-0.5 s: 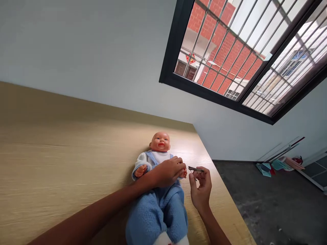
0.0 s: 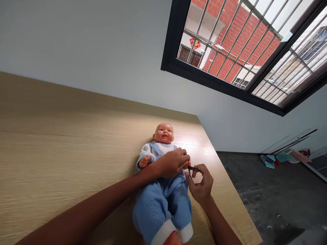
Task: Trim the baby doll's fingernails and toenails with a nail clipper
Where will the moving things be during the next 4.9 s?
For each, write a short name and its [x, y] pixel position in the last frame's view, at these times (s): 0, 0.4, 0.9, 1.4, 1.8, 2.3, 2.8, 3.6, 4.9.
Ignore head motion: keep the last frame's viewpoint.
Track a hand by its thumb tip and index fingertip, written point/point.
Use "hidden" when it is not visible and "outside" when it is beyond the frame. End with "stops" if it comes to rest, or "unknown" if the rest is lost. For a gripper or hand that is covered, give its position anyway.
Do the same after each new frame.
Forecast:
right hand: [188, 172]/[193, 170] [189, 172]/[191, 169] [189, 171]/[192, 166] [187, 171]/[190, 167] [187, 171]/[187, 165] [188, 172]/[191, 168] [188, 171]/[191, 167] [190, 170]/[195, 168] [192, 170]/[197, 167]

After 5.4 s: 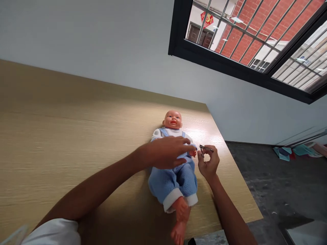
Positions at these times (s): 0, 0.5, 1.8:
metal nail clipper: [205, 149] [199, 151] [194, 177]
baby doll in blue overalls: [173, 163] [175, 163] [172, 142]
left hand: [185, 158]/[194, 150] [170, 173]/[177, 157] [169, 160]/[171, 150]
right hand: [199, 151]/[204, 148] [192, 153]/[196, 150] [192, 193]/[197, 172]

